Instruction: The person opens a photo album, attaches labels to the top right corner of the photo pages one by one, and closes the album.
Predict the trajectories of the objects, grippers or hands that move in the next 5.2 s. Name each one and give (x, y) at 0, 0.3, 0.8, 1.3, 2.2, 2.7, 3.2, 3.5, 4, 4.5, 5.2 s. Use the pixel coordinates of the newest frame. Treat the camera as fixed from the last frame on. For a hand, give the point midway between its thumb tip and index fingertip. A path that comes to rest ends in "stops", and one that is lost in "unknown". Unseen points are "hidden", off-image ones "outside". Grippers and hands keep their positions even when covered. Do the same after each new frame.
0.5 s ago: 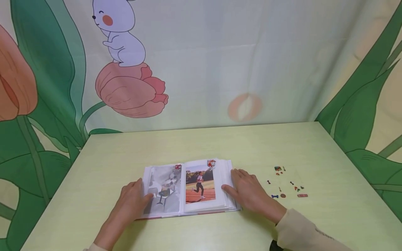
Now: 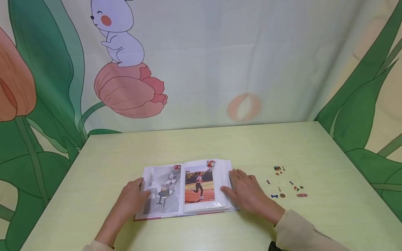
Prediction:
white photo album: (187, 190) (187, 190) (186, 190) (186, 190) (186, 188) (188, 187) (192, 186) (197, 186) (206, 187) stops
left hand: (148, 178) (146, 176) (140, 175) (144, 176) (144, 166) (151, 162) (157, 160) (166, 159) (183, 159) (203, 163) (211, 177)

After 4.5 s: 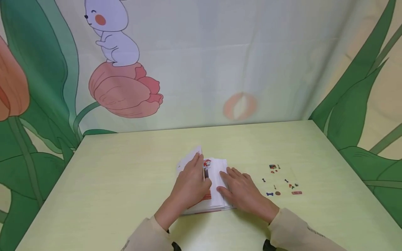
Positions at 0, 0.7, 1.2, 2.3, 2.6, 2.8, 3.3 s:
left hand: (199, 162) (208, 176) (207, 181) (206, 181) (197, 175) (191, 172) (169, 166)
right hand: (213, 174) (214, 171) (211, 175) (216, 173) (220, 170) (223, 168) (236, 161)

